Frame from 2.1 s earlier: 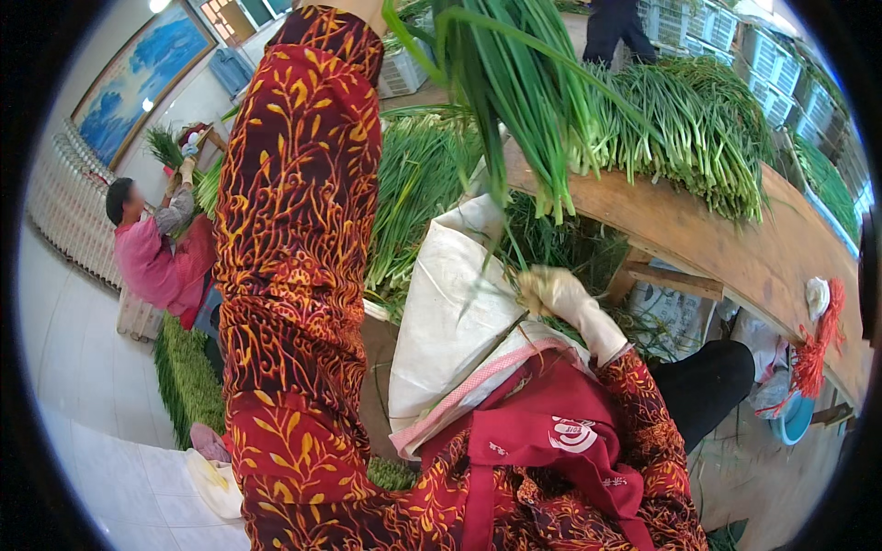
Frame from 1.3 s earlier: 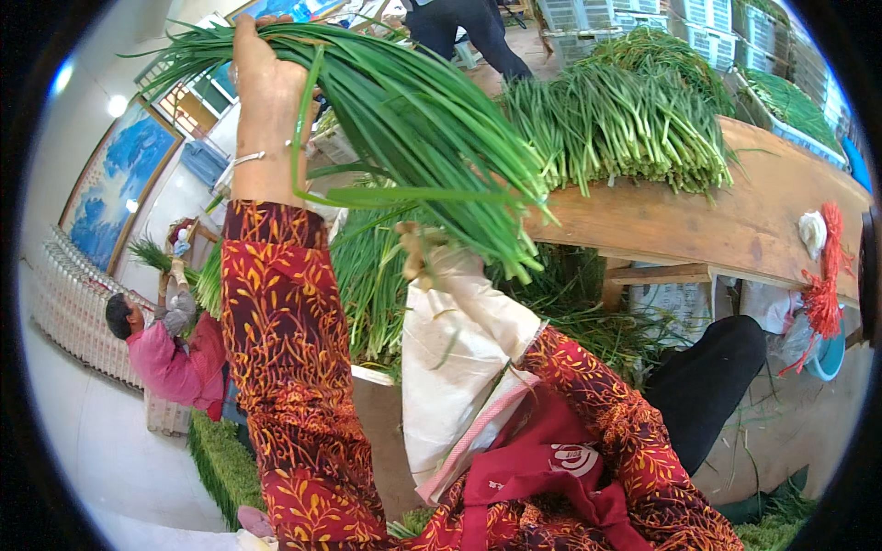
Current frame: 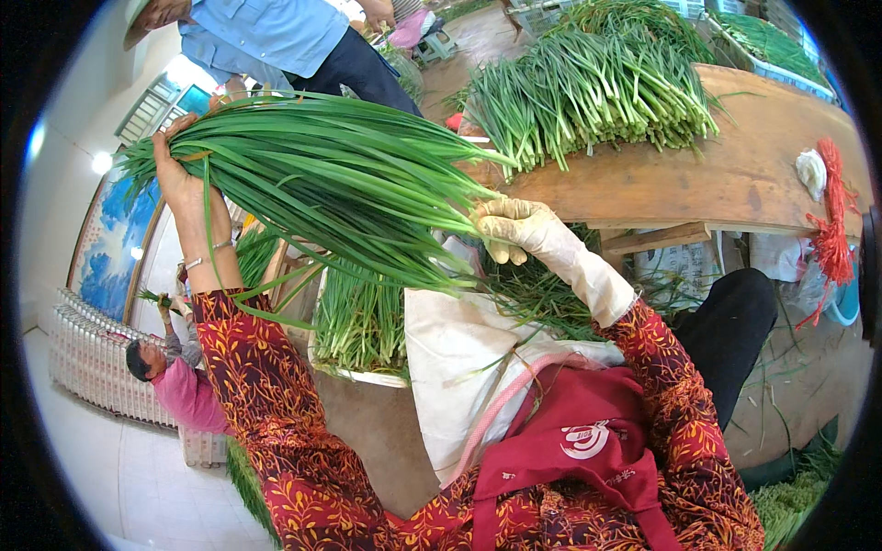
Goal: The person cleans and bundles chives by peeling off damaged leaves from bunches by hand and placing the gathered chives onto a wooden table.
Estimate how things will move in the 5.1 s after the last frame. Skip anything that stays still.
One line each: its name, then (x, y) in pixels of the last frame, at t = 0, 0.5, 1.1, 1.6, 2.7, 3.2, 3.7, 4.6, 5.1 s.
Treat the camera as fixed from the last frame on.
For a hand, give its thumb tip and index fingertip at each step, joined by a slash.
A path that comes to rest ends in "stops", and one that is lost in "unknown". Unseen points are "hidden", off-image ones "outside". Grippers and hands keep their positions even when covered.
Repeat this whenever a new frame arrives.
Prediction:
bunch of long green chives: (331, 172) (339, 193) (316, 208) (324, 215) (335, 205) (333, 210) (309, 219) (306, 210) (298, 196)
left hand: (159, 136)/(183, 116) (168, 132)/(183, 130) (134, 162)/(151, 156) (144, 170)/(154, 175) (141, 161)/(158, 148) (148, 154)/(164, 142) (144, 173)/(161, 149) (144, 167)/(173, 151) (131, 152)/(148, 140)
right hand: (486, 221)/(477, 223) (527, 251)/(531, 262) (494, 246)/(491, 253) (482, 243)/(464, 233) (494, 261)/(491, 242) (489, 254)/(479, 252) (593, 301)/(598, 291) (491, 290)/(479, 274) (515, 306)/(525, 303)

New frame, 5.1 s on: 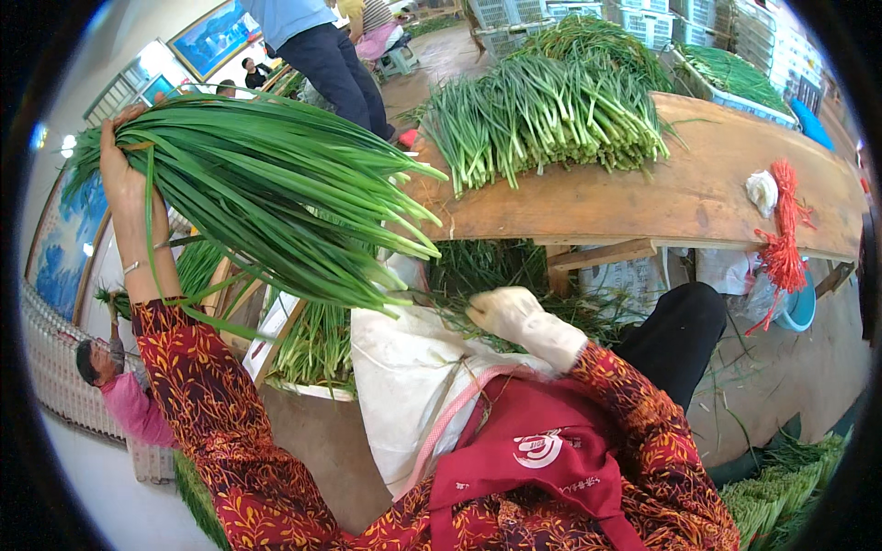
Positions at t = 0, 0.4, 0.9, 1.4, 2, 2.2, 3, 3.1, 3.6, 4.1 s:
bunch of long green chives: (269, 186) (343, 148) (303, 153) (443, 69) (489, 114) (474, 124) stops
single chive stalk: hidden hidden hidden hidden hidden hidden (463, 115) (463, 115) (477, 188) (488, 262)
left hand: (114, 118)/(132, 107) (178, 48)/(206, 39) (163, 55)/(170, 71) outside (462, 3)/(464, 10) (464, 21)/(458, 21) (536, 154)/(519, 127) (538, 154)/(523, 129) (413, 118)/(416, 119) (482, 278)/(493, 286)
right hand: (472, 313)/(481, 311) (443, 244)/(446, 223) (555, 353)/(555, 339) (540, 366)/(546, 362) (543, 367)/(554, 363) (543, 363)/(554, 357) (544, 354)/(546, 346) (549, 351)/(545, 336) (537, 195)/(531, 168) (543, 102)/(546, 110)

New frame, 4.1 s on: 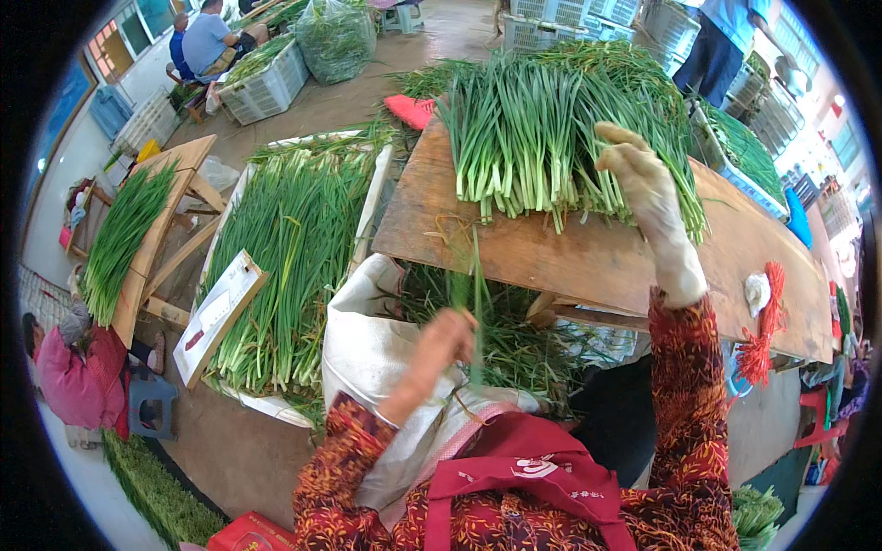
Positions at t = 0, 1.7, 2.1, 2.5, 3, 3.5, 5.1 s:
single chive stalk: (477, 303) (493, 363) hidden hidden hidden hidden hidden
flat white knife box: (219, 315) (219, 315) (219, 315) (219, 315) (228, 314) (217, 323) (263, 536)
left hand: (465, 318)/(473, 326) (506, 354)/(500, 340) (489, 369)/(488, 350) (267, 368)/(257, 353) (187, 367)/(193, 377) (184, 368)/(186, 373) (293, 540)/(285, 543)
right hand: (611, 151)/(604, 157) (614, 323)/(606, 320) (543, 204)/(534, 172) (502, 332)/(499, 328) (508, 359)/(508, 358) (493, 360)/(492, 358) unknown

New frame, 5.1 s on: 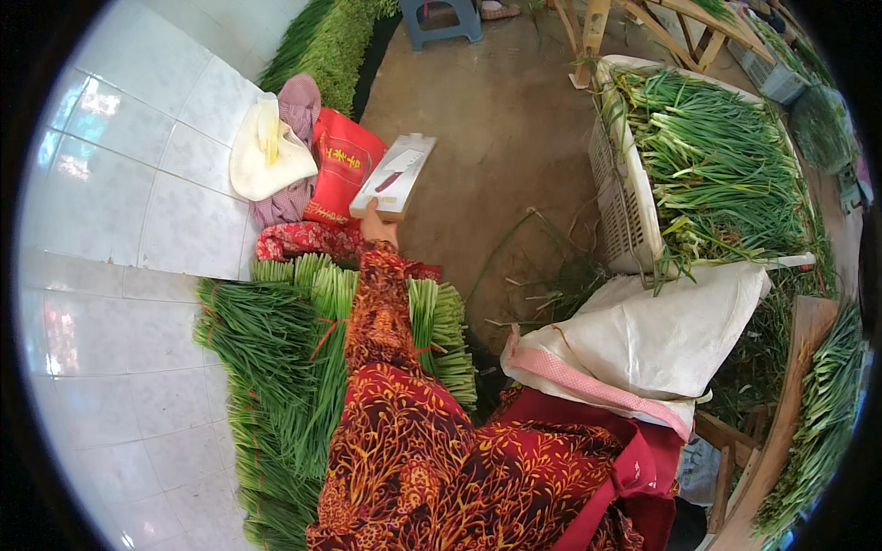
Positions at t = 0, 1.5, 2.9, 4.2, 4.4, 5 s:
flat white knife box: (394, 175) (375, 239) stops
bunch of chives with yellowed leaves: hidden hidden (676, 118) (723, 100) (722, 111) (816, 256)
left hand: (385, 208)/(373, 198) (554, 127)/(547, 84) (630, 161)/(649, 109) (699, 117)/(678, 119) (706, 110)/(694, 130) (808, 297)/(803, 321)

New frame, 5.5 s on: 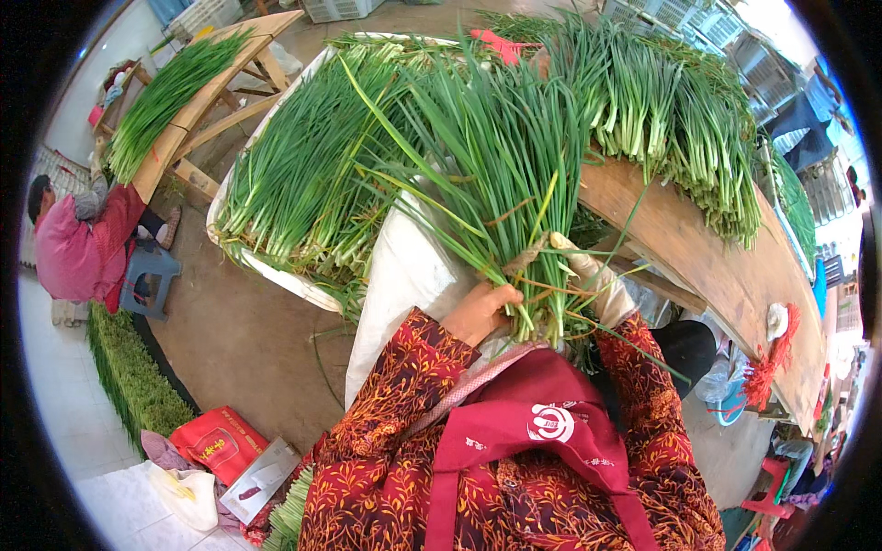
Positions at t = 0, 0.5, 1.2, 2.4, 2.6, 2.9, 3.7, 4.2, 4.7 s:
bunch of chives with yellowed leaves: (503, 186) (467, 200) (500, 237) (472, 227) (488, 79) outside outside (551, 51) (289, 88)
left hand: (516, 292)/(526, 277) (506, 308)/(523, 307) (439, 235)/(477, 234) (476, 246)/(466, 229) (512, 157)/(482, 121) (602, 49)/outside outside outside unknown
right hand: (553, 232)/(525, 249) (537, 237)/(512, 250) (562, 256)/(526, 263) (507, 272)/(489, 219) (547, 187)/(532, 114) (621, 50)/(617, 19) outside (571, 27)/(547, 18) (504, 180)/(483, 177)

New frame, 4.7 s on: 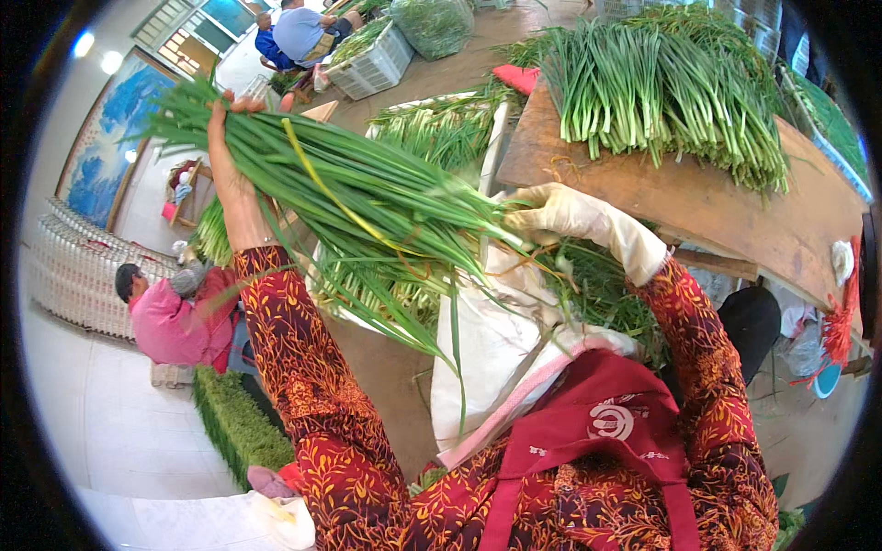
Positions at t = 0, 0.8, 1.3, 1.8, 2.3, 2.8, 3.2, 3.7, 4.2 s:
bunch of chives with yellowed leaves: (338, 186) (358, 176) (355, 188) (358, 197) (362, 188) (361, 178) (373, 170) (377, 180) (398, 191)
left hand: (220, 102)/(233, 95) (233, 128)/(240, 113) (233, 139)/(240, 135) (226, 147)/(235, 136) (230, 145)/(238, 140) (232, 152)/(257, 139) (240, 135)/(264, 124) (236, 157)/(261, 145) (245, 169)/(267, 157)
right hand: (511, 212)/(506, 212) (513, 161)/(497, 158) (573, 259)/(567, 261) (534, 198)/(518, 199) (523, 221)/(490, 223) (540, 208)/(509, 222) (515, 200)/(514, 213) (525, 226)/(500, 215) (521, 215)/(499, 201)

